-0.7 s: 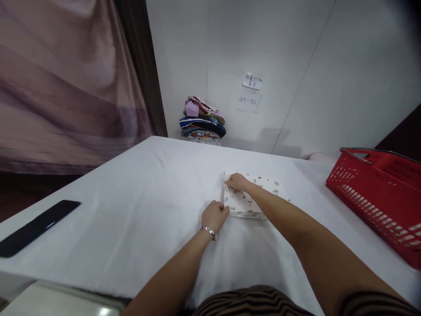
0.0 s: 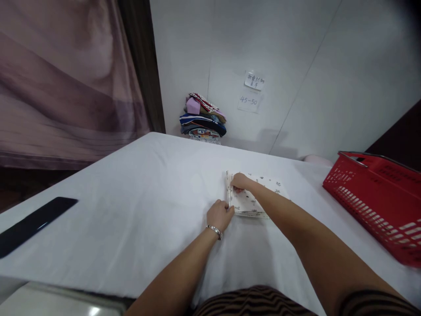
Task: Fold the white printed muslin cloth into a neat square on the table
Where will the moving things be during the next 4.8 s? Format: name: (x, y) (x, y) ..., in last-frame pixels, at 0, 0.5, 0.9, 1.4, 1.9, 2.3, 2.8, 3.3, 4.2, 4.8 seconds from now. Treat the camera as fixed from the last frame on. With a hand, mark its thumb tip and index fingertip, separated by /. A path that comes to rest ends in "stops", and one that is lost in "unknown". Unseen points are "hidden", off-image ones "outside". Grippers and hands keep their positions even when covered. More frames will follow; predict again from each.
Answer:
left hand: (231, 207)/(228, 211) (231, 207)/(228, 212) (232, 207)/(228, 211) (232, 208)/(228, 212) (232, 207)/(228, 212) (232, 206)/(228, 212) (232, 205)/(228, 211) (231, 207)/(229, 212) (235, 209)/(234, 214) (229, 204)/(232, 204)
right hand: (231, 186)/(233, 190) (233, 186)/(233, 189) (233, 184)/(233, 187) (228, 181)/(230, 181) (229, 183)/(229, 182) (262, 185)/(262, 178) (273, 181)/(273, 176) (260, 178)/(259, 173) (234, 200)/(234, 191) (241, 198)/(238, 184)

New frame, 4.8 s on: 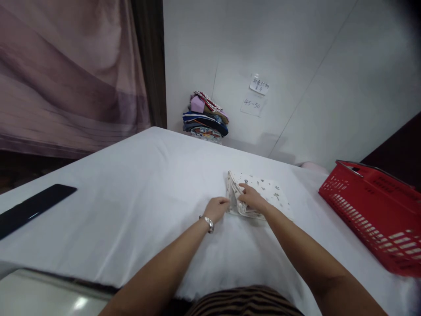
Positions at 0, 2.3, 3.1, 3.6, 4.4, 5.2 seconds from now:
white printed muslin cloth: (261, 196) (258, 192) (260, 195) (252, 195) stops
left hand: (229, 203)/(232, 203) (227, 166)/(229, 171) (244, 184)/(243, 177) (241, 183)/(238, 175) unknown
right hand: (240, 198)/(238, 185) (236, 198)/(234, 190) (230, 223)/(229, 201) (265, 200)/(268, 191) (274, 186)/(274, 181) (271, 178)/(274, 183)

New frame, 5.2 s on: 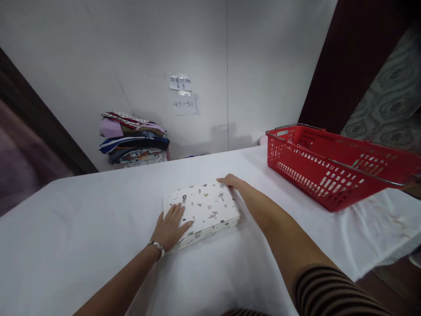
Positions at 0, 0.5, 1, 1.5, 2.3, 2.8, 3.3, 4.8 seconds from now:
white printed muslin cloth: (201, 211) (202, 210) (201, 209) (201, 210) (200, 211) (202, 212) (200, 215) (227, 238)
left hand: (190, 222)/(184, 207) (190, 223)/(185, 207) (192, 221)/(186, 206) (182, 250)/(186, 228) (168, 246)/(188, 228) (168, 252)/(185, 229) (176, 248)/(179, 222) (190, 224)/(188, 222)
right hand: (217, 180)/(223, 183) (217, 179)/(224, 182) (223, 194)/(233, 194) (230, 204)/(236, 198) (245, 219)/(232, 210) (243, 214)/(234, 205) (232, 201)/(224, 198) (227, 189)/(228, 187)

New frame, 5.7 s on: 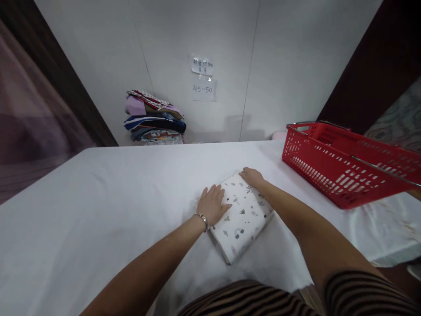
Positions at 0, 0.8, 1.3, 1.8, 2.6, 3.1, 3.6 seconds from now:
left hand: (227, 202)/(222, 190) (226, 203)/(220, 189) (227, 203)/(222, 189) (220, 207)/(219, 195) (198, 206)/(205, 197) stops
right hand: (241, 173)/(243, 170) (240, 197)/(239, 184) (254, 198)/(254, 187) (240, 230)/(236, 211) (223, 240)/(222, 231) (224, 239)/(221, 234) (209, 256)/(208, 225)

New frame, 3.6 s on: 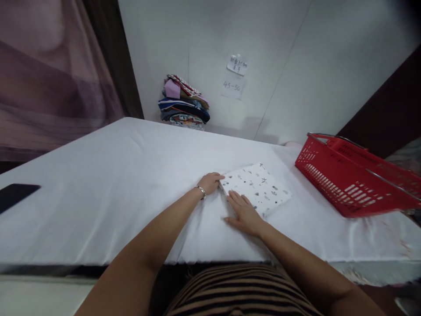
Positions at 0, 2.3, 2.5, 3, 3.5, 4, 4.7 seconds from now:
white printed muslin cloth: (255, 189) (249, 196) (251, 195) (250, 156) (237, 168) stops
left hand: (216, 181)/(224, 178) (230, 176)/(228, 177) (232, 177)/(230, 177) (237, 144)/(233, 142) (219, 182)/(221, 180) (223, 186)/(222, 180) (229, 184)/(228, 184)
right hand: (226, 218)/(227, 196) (257, 156)/(256, 156) unknown

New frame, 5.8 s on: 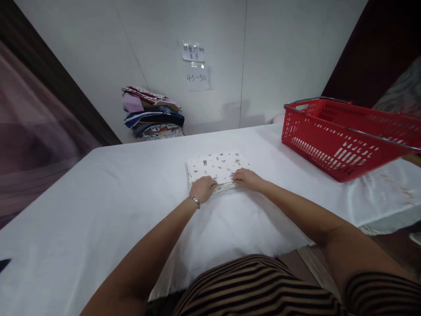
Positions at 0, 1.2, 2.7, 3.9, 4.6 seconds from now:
left hand: (216, 184)/(217, 188) (210, 191)/(214, 190) (190, 194)/(192, 196) (195, 194)/(195, 197) (190, 192)/(191, 200)
right hand: (234, 181)/(233, 183) (236, 183)/(233, 185) (194, 190)/(195, 194) (197, 190)/(197, 192) (198, 192)/(198, 193)

